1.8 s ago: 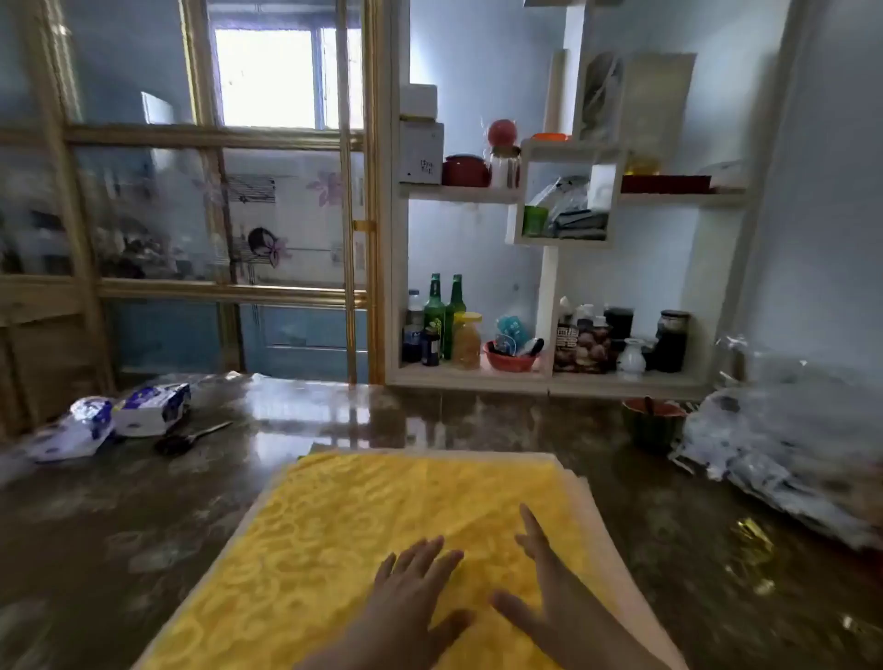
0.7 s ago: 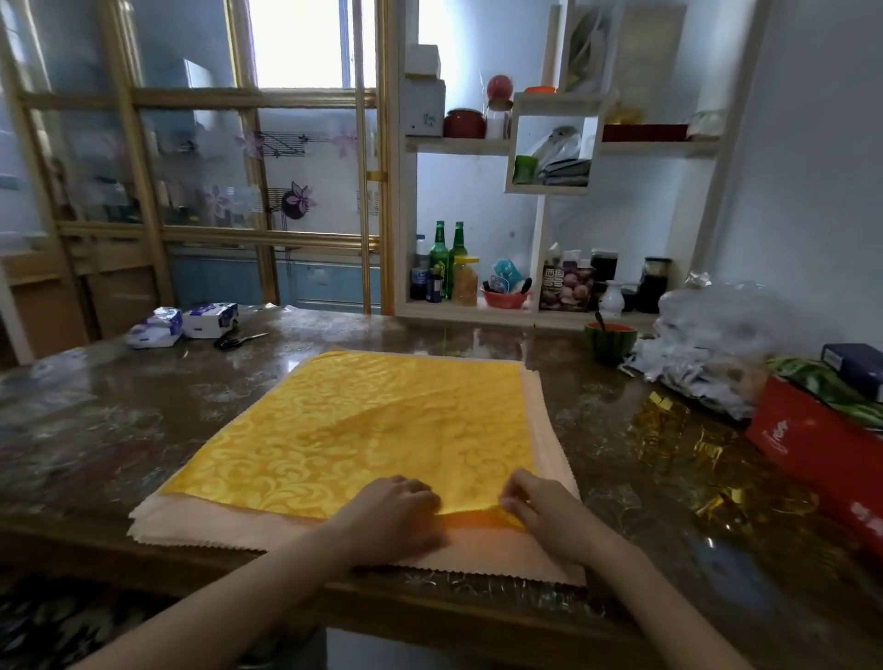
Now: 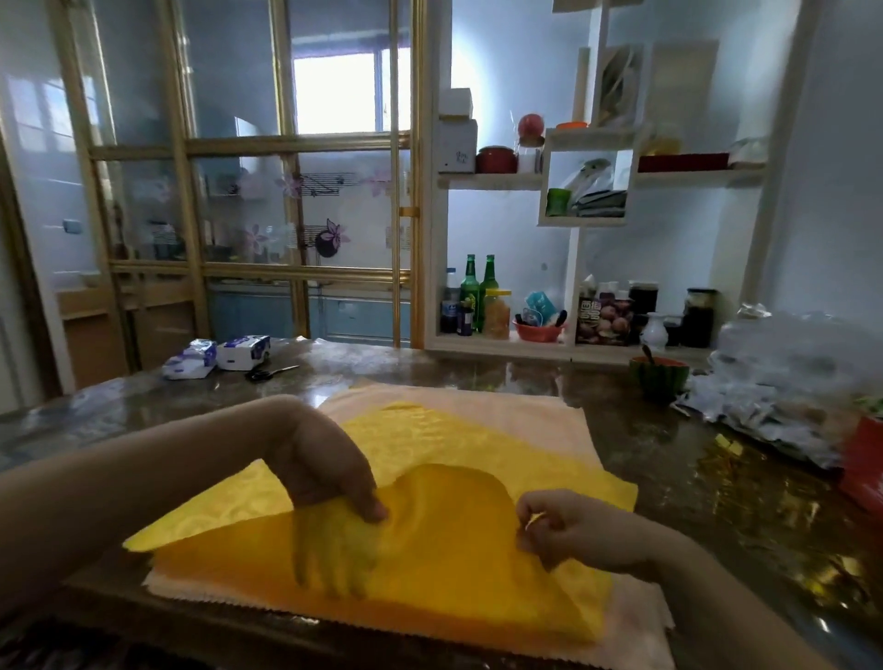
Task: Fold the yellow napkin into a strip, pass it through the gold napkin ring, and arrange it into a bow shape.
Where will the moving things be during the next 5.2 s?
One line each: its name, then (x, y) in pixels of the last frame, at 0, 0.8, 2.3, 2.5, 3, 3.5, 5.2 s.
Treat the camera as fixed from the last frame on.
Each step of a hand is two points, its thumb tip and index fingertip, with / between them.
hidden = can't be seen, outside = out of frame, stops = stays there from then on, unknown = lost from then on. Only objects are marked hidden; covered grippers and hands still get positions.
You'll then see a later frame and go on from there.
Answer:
yellow patterned napkin: (407, 518) (398, 472) (351, 426) (351, 426) (351, 426) (351, 426) (334, 446)
right hand: (519, 535)/(522, 539) (386, 465)/(404, 447) (460, 474)/(471, 455) (546, 460)/(577, 442) (440, 478)/(448, 454) (554, 487)/(585, 468) (456, 481)/(416, 467)

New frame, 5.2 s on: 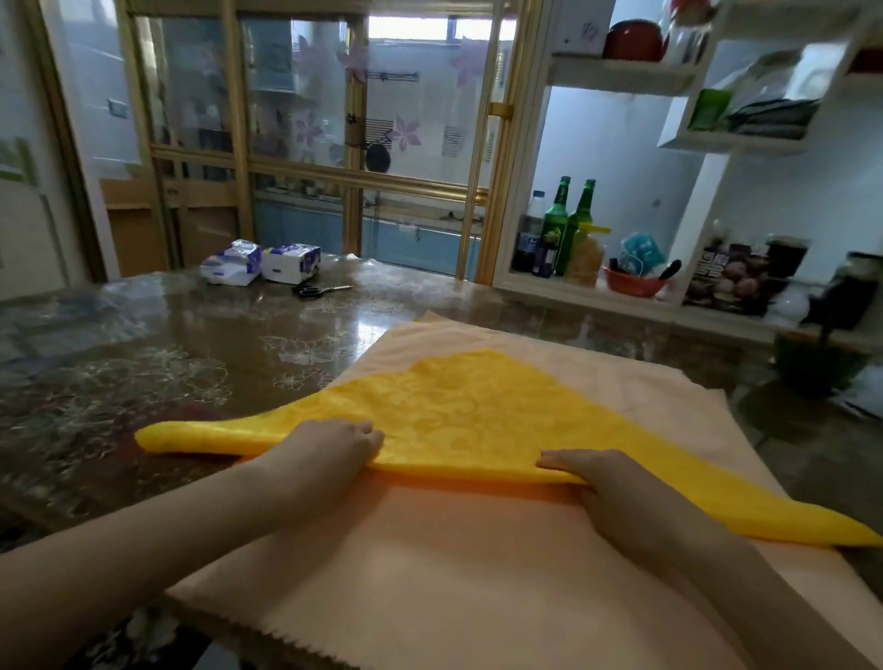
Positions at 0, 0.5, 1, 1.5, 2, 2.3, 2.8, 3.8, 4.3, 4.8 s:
yellow patterned napkin: (476, 428) (501, 509) (495, 475) (495, 490) (493, 496) (493, 506) (507, 518) (491, 527) (500, 522) (510, 534)
left hand: (348, 444)/(380, 434) (456, 428)/(419, 395) (476, 408)/(462, 401) (453, 398)/(470, 407) (483, 397)/(482, 387) (495, 392)/(502, 382) (497, 406)/(502, 392) (516, 454)/(503, 410) (480, 416)/(484, 409) (507, 438)/(493, 437)
right hand: (588, 476)/(525, 444) (548, 439)/(547, 408) (561, 432)/(573, 425) (577, 427)/(552, 422) (523, 417)/(528, 392) (544, 418)/(528, 406) (520, 419)/(503, 403) (534, 419)/(515, 412) (543, 429)/(536, 422) (549, 458)/(539, 448)

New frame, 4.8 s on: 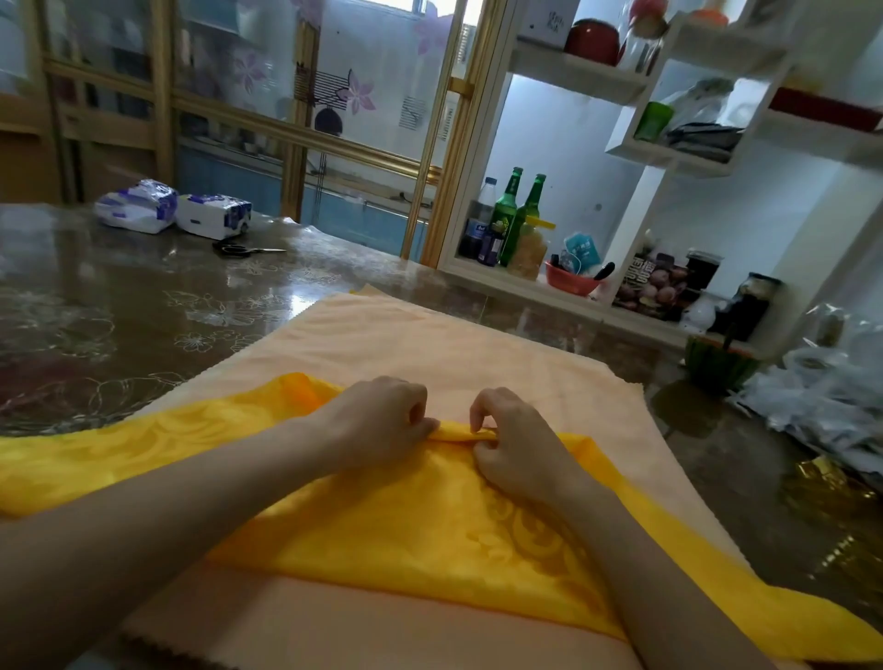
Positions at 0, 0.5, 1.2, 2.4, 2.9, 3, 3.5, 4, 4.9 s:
yellow patterned napkin: (428, 511) (423, 510) (435, 496) (446, 495) (449, 490) (456, 478) (454, 489) (458, 488) (462, 472)
left hand: (437, 416)/(422, 415) (431, 420)/(429, 390) (415, 407)/(428, 399) (426, 418)/(426, 396) (399, 416)/(411, 404) (406, 410)/(418, 398) (441, 429)/(439, 402) (424, 435)/(416, 399) (417, 445)/(402, 436)
right hand: (478, 439)/(468, 428) (451, 424)/(450, 402) (489, 434)/(470, 424) (511, 444)/(510, 425) (527, 457)/(513, 445) (537, 455)/(519, 445) (480, 444)/(483, 433) (512, 457)/(507, 427) (546, 476)/(532, 465)

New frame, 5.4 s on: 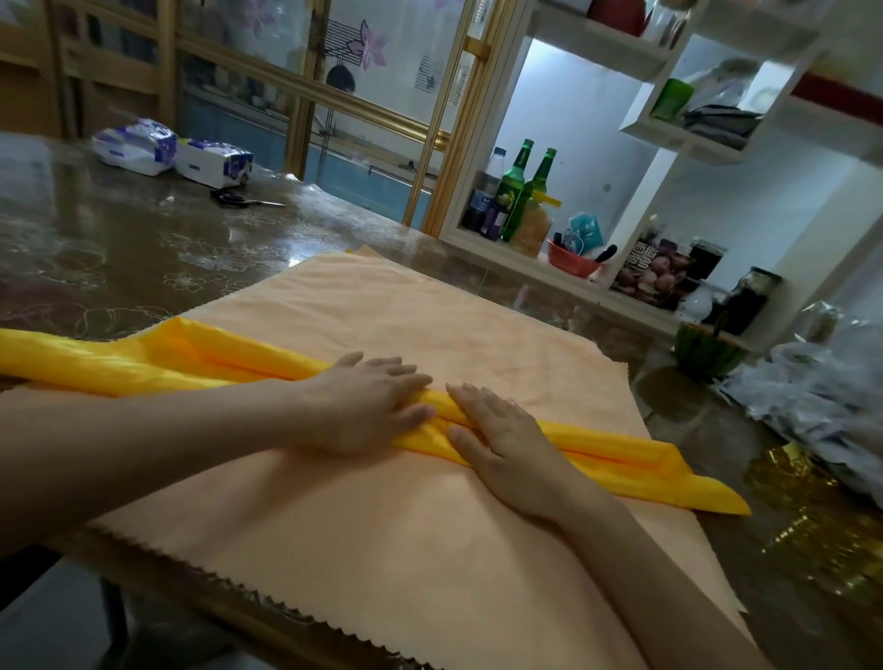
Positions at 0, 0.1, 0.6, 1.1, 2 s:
yellow patterned napkin: (439, 421) (440, 422) (464, 431) (457, 427) (454, 428)
left hand: (433, 402)/(438, 368) (437, 421)/(438, 373) (439, 411)/(437, 378) (421, 390)/(418, 382) (429, 414)/(449, 404)
right hand: (447, 425)/(442, 375) (444, 425)/(441, 379) (496, 412)/(492, 392) (525, 425)/(502, 408) (466, 408)/(456, 392)

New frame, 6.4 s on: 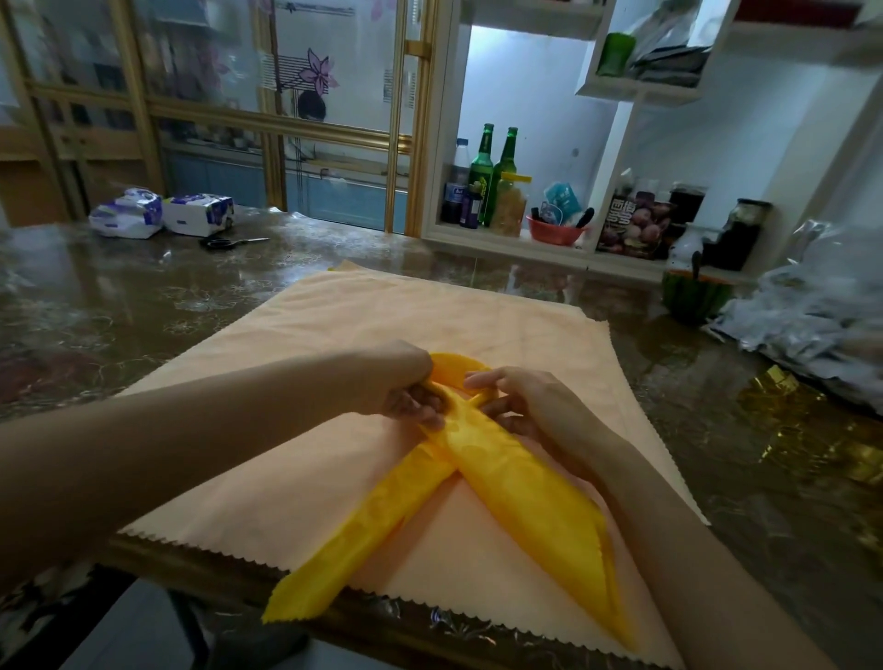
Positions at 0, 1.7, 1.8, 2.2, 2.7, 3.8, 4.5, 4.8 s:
yellow patterned napkin: (455, 435) (465, 420) (484, 410) (458, 390) (432, 369) (395, 372) (395, 372) (401, 367)
gold napkin ring: hidden (782, 450) (782, 450) (825, 457) (541, 365) (497, 402) (460, 375) (444, 366)
right hand: (487, 381)/(458, 389) (492, 407)/(500, 407) (540, 399)/(543, 400) (793, 471)/(810, 461) (546, 373)/(547, 371) (503, 394)/(493, 404) (525, 366)/(529, 381) (521, 406)/(533, 424)

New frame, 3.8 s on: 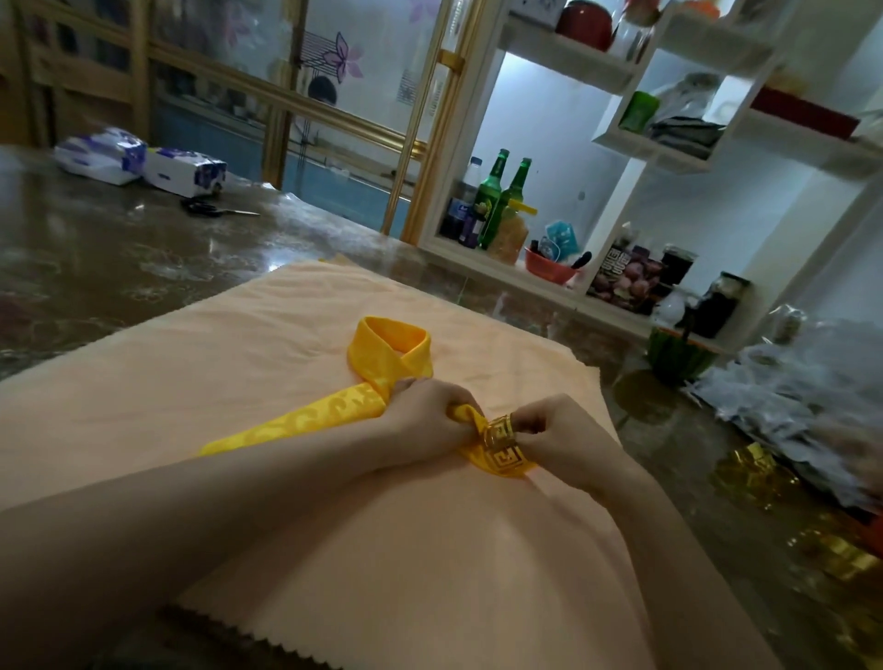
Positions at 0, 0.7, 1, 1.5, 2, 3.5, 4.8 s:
yellow patterned napkin: (386, 387) (389, 388) (395, 383) (390, 385) (398, 382) (385, 399) (419, 377)
gold napkin ring: (502, 442) (467, 406) (450, 392) (449, 387) (443, 384) (439, 396) (447, 353)
left hand: (477, 414)/(487, 403) (472, 416)/(490, 362) (449, 398)/(471, 349) (446, 391)/(467, 337) (456, 309)/(449, 281) (449, 423)/(459, 374) (409, 337)/(393, 365)
right hand: (502, 432)/(489, 440) (531, 405)/(536, 424) (518, 447)/(530, 470) (464, 394)/(448, 394) (443, 384)/(443, 420) (439, 391)/(420, 399) (468, 342)/(464, 352)

